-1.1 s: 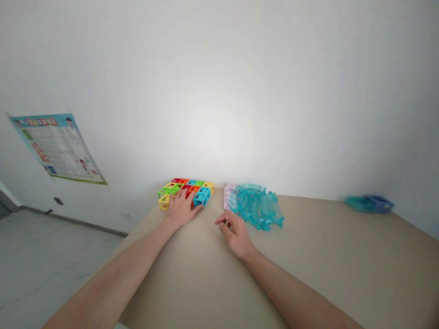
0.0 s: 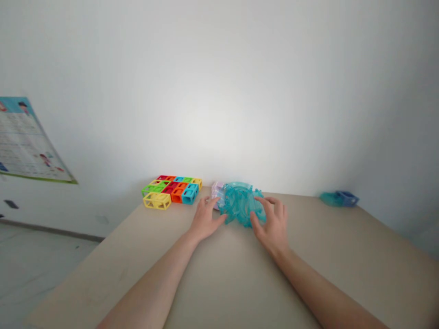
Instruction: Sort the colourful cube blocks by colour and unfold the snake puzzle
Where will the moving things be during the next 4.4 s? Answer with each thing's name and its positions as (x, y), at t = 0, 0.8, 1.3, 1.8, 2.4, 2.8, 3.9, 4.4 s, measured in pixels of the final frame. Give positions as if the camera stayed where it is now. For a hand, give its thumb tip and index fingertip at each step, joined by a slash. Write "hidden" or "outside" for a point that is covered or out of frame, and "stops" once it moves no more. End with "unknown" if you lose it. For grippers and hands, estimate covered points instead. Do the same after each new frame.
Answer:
pile of translucent teal track pieces: (241, 203) (237, 203) (230, 202) (228, 202) (223, 202) (224, 202) (220, 202) (218, 204)
lilac and white snake puzzle: (218, 195) (217, 195) (211, 193) (210, 191) (203, 193) (205, 192) (204, 175) (259, 240)
left hand: (224, 216)/(220, 199) (215, 207)/(216, 195) (203, 200)/(207, 191) (211, 196)/(212, 191) (200, 201)/(198, 199) (206, 195)/(208, 198) (207, 193)/(209, 184) (246, 225)/(249, 230)
right hand: (254, 213)/(255, 200) (247, 207)/(248, 198) (238, 203)/(239, 193) (238, 200)/(241, 192) (239, 198)/(239, 192) (236, 200)/(237, 193) (230, 204)/(231, 191) (268, 213)/(260, 222)

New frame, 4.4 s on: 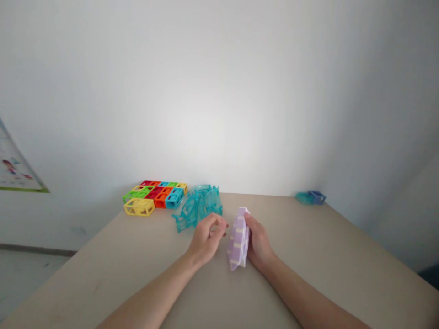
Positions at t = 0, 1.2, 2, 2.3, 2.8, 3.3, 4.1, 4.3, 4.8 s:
lilac and white snake puzzle: (239, 239) (213, 261) (212, 261) (210, 262) (209, 261) (211, 263) (210, 261) (208, 262) (206, 268)
left hand: (225, 225)/(228, 230) (229, 231)/(227, 239) (229, 234)/(223, 241) (228, 235)/(220, 246) (228, 235)/(223, 247) (231, 239)/(226, 253) (226, 231)/(225, 239) (225, 231)/(224, 237) (228, 238)/(222, 248)
right hand: (245, 213)/(239, 222) (226, 230)/(233, 243) (228, 230)/(237, 246) (226, 233)/(230, 249) (226, 230)/(228, 249) (228, 231)/(237, 247) (228, 230)/(226, 235) (228, 229)/(224, 235) (226, 241)/(235, 247)

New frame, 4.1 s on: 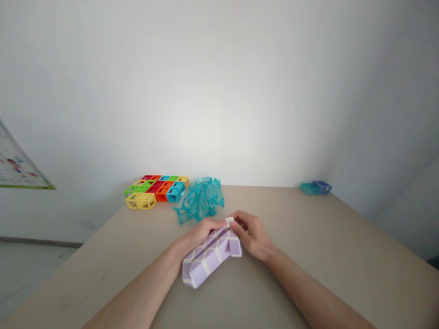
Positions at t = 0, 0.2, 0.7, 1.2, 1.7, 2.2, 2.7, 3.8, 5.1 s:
lilac and white snake puzzle: (211, 252) (209, 252) (208, 258) (211, 262) (212, 253) (213, 252) (216, 240) (220, 208) (233, 209)
left hand: (227, 222)/(227, 230) (226, 222)/(226, 229) (229, 229)/(224, 239) (230, 228)/(222, 240) (229, 223)/(226, 235) (228, 221)/(230, 233) (229, 221)/(228, 225) (220, 205)/(220, 205) (222, 213)/(224, 227)
right hand: (229, 222)/(228, 226) (229, 221)/(225, 226) (228, 232)/(236, 238) (227, 227)/(241, 237) (231, 223)/(229, 219) (227, 223)/(231, 219) (229, 222)/(225, 216) (232, 220)/(219, 227) (222, 223)/(226, 220)

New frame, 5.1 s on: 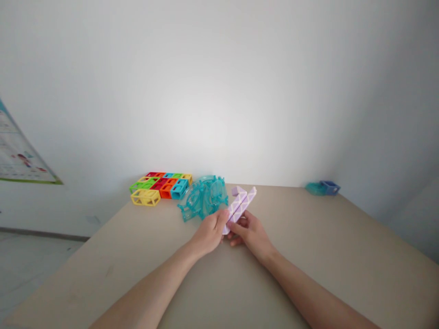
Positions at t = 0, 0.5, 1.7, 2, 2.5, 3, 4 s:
lilac and white snake puzzle: (238, 207) (241, 208) (235, 216) (235, 216) (236, 218) (234, 218) (230, 206)
left hand: (227, 211)/(229, 226) (223, 209)/(229, 223) (226, 204)/(238, 219) (225, 206)/(231, 221) (223, 203)/(236, 223) (224, 205)/(234, 222) (216, 200)/(216, 203)
right hand: (227, 221)/(231, 218) (228, 220)/(227, 226) (237, 217)/(231, 219) (232, 214)/(235, 222) (238, 219)/(232, 218) (236, 219)/(230, 221) (248, 209)/(244, 213)

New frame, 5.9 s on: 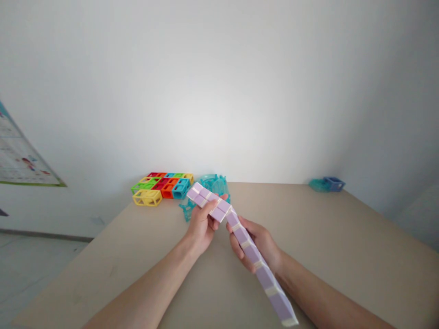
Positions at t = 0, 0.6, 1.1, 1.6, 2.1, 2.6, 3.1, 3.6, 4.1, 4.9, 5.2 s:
lilac and white snake puzzle: (239, 231) (237, 246) (236, 249) (222, 252) (228, 254) (247, 247) (243, 249) (247, 250) (252, 248) (249, 245) (253, 241)
left hand: (219, 200)/(219, 199) (222, 199)/(226, 204) (217, 197)/(218, 197) (224, 204)/(231, 209) (230, 208)/(235, 212) (223, 205)/(232, 212) (222, 204)/(232, 208) (230, 215)/(232, 218) (225, 220)/(233, 208) (228, 214)/(231, 205) (226, 209)/(233, 202)
right hand: (237, 216)/(225, 229) (233, 220)/(223, 245) (227, 229)/(226, 254) (232, 220)/(228, 246) (227, 226)/(229, 247) (241, 227)/(237, 247) (237, 225)/(231, 246) (234, 217)/(231, 238) (236, 224)/(240, 248) (236, 221)/(236, 237) (238, 220)/(243, 235)

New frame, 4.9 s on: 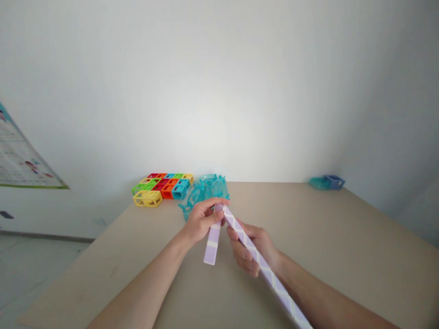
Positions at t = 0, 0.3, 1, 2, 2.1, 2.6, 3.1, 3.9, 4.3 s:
lilac and white snake puzzle: (247, 243) (251, 240) (249, 246) (250, 246) (249, 248) (245, 250) (238, 251) (249, 254) (253, 254)
left hand: (226, 213)/(229, 204) (224, 208)/(231, 201) (224, 206)/(225, 197) (230, 217)/(232, 203) (230, 214)/(232, 204) (232, 214)/(227, 214) (228, 206)/(227, 213) (224, 208)/(235, 212) (222, 211)/(230, 221)
right hand: (234, 220)/(234, 236) (236, 219)/(241, 234) (233, 222)/(236, 239) (239, 213)/(234, 229) (235, 215)/(229, 230) (228, 217)/(224, 236) (225, 222)/(220, 242) (233, 222)/(229, 243) (235, 219)/(236, 244)

